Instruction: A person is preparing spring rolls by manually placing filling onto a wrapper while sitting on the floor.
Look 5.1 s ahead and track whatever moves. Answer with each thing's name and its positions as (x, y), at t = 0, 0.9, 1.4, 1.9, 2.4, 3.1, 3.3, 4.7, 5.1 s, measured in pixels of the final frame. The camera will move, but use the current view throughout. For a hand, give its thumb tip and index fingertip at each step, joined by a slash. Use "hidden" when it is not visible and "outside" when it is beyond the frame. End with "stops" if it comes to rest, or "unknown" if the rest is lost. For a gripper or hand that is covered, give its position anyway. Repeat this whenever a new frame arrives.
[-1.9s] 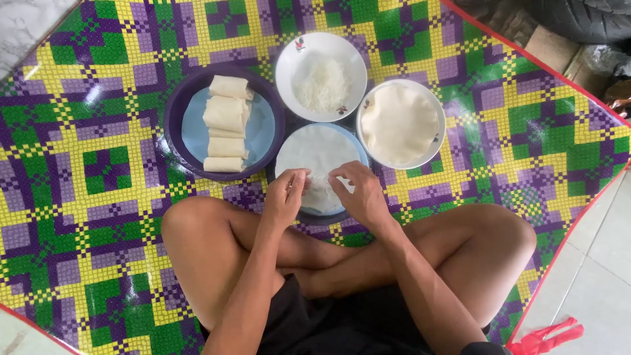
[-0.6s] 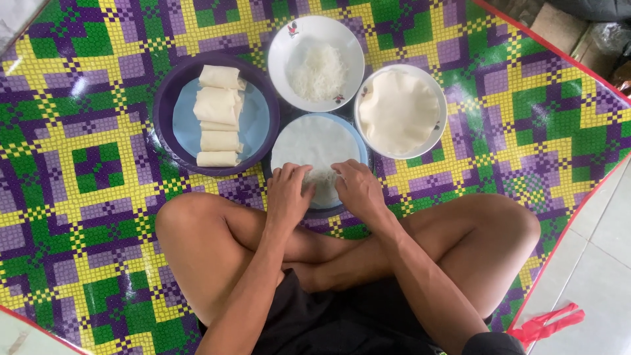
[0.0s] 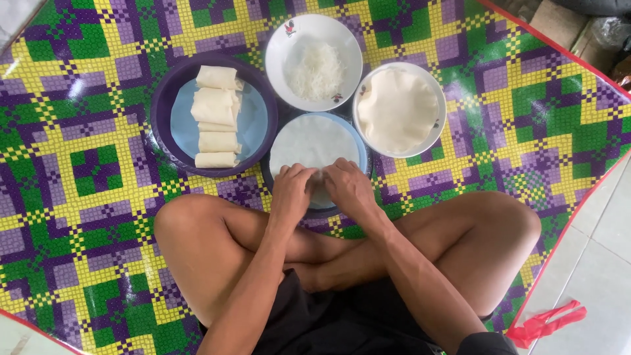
left hand: (315, 181)/(316, 173) (315, 171)/(306, 176) (319, 167)/(316, 173) (306, 158)/(299, 175) (317, 163)/(309, 154) (315, 162)/(311, 153) (316, 163)/(311, 154) (292, 111)/(299, 106) (290, 111)/(299, 107)
right hand: (330, 178)/(326, 176) (333, 171)/(331, 175) (341, 159)/(342, 172) (331, 159)/(335, 174) (339, 167)/(336, 153) (351, 159)/(344, 144) (347, 161)/(341, 147) (322, 106)/(325, 107) (333, 92)/(326, 95)

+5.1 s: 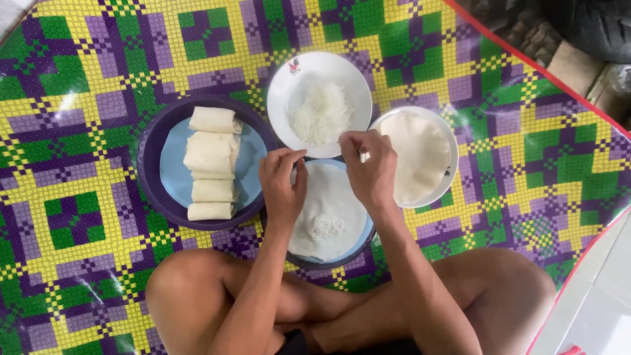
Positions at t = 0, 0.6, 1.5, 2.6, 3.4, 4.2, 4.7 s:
left hand: (300, 157)/(309, 153) (293, 208)/(299, 196) (323, 224)/(313, 201) (304, 192)/(308, 184) (304, 190)/(306, 180) (295, 183)/(303, 169) (296, 194)/(319, 178)
right hand: (349, 138)/(341, 140) (371, 216)/(365, 219) (349, 203)/(345, 191) (367, 149)/(355, 151) (342, 165)/(338, 168) (352, 125)/(343, 127) (334, 213)/(332, 215)

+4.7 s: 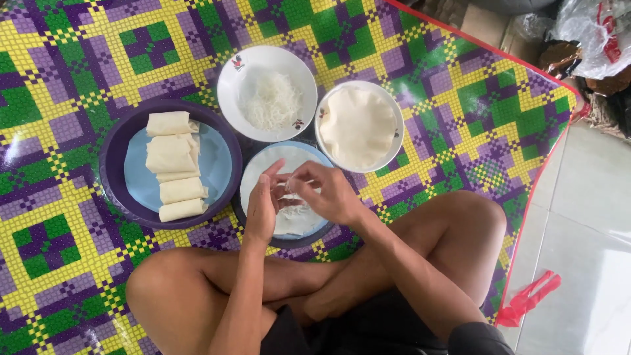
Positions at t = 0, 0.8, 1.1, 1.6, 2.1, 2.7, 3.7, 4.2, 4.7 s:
left hand: (258, 175)/(281, 160) (286, 212)/(287, 197) (276, 208)/(280, 194) (273, 203)/(276, 190) (298, 211)/(292, 201) (300, 217)/(290, 202) (298, 212)/(291, 200) (300, 213)/(291, 196) (285, 207)/(284, 206)
right hand: (292, 182)/(292, 186) (309, 217)/(304, 199) (313, 213)/(300, 204) (307, 214)/(294, 197) (317, 207)/(307, 197) (312, 213)/(304, 196) (312, 207)/(304, 195) (312, 215)/(305, 191) (326, 196)/(316, 187)

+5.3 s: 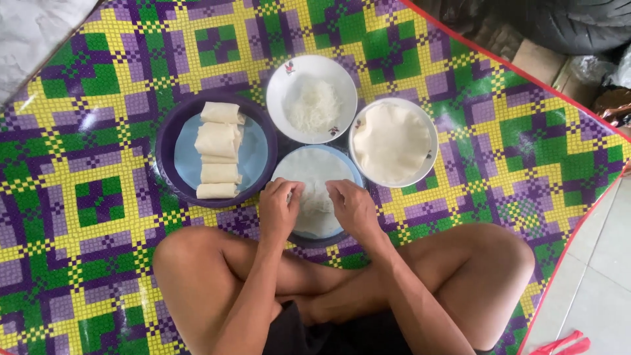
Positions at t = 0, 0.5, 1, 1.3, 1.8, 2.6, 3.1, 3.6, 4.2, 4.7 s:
left hand: (302, 183)/(301, 191) (289, 143)/(296, 142) (281, 141)/(290, 138) (282, 144)/(291, 141) (277, 167)/(285, 158) (316, 209)/(315, 201) (306, 205)/(308, 195) (320, 216)/(310, 192) (318, 208)/(315, 200) (315, 210)/(312, 198)
right hand: (331, 187)/(326, 188) (314, 142)/(314, 148) (317, 132)/(311, 136) (319, 131)/(316, 129) (332, 169)/(328, 162) (327, 215)/(325, 196) (325, 207)/(323, 188) (330, 211)/(328, 190) (334, 206)/(323, 198) (331, 211)/(325, 195)

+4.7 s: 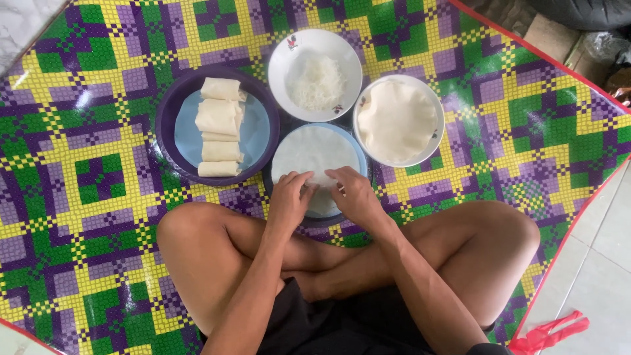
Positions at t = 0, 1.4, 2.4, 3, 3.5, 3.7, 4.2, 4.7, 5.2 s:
left hand: (316, 186)/(313, 174) (316, 179)/(312, 181) (299, 115)/(310, 113) (289, 111)/(301, 108) (293, 112)/(303, 108) (304, 110)/(306, 103) (307, 101)/(306, 110) (304, 100)/(303, 105) (313, 89)/(313, 90)
right hand: (332, 187)/(326, 171) (334, 177)/(330, 180) (331, 105)/(328, 104) (353, 94)/(346, 88) (329, 94)/(325, 96) (337, 96)/(332, 94) (347, 120)/(342, 117) (345, 136)/(339, 133) (353, 145)/(348, 141)

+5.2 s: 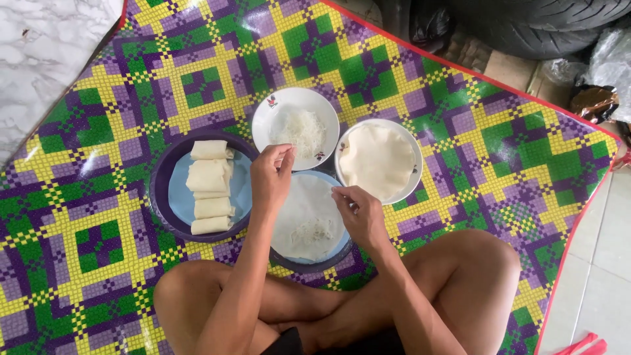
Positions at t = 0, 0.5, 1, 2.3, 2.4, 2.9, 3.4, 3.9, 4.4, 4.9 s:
left hand: (294, 148)/(294, 147) (288, 171)/(290, 166) (295, 199)/(297, 194) (301, 229)/(302, 228) (307, 233)/(302, 231) (308, 233)/(296, 238) (309, 234)/(302, 227) (306, 233)/(301, 223) (294, 228)/(295, 226) (286, 180)/(288, 176)
right hand: (338, 195)/(332, 191) (319, 220)/(311, 218) (326, 232)/(316, 224) (320, 234)/(313, 218) (321, 227)/(312, 222) (322, 224)/(319, 224) (323, 229)/(321, 227) (323, 231)/(315, 218) (326, 221)/(321, 223) (326, 174)/(324, 169)

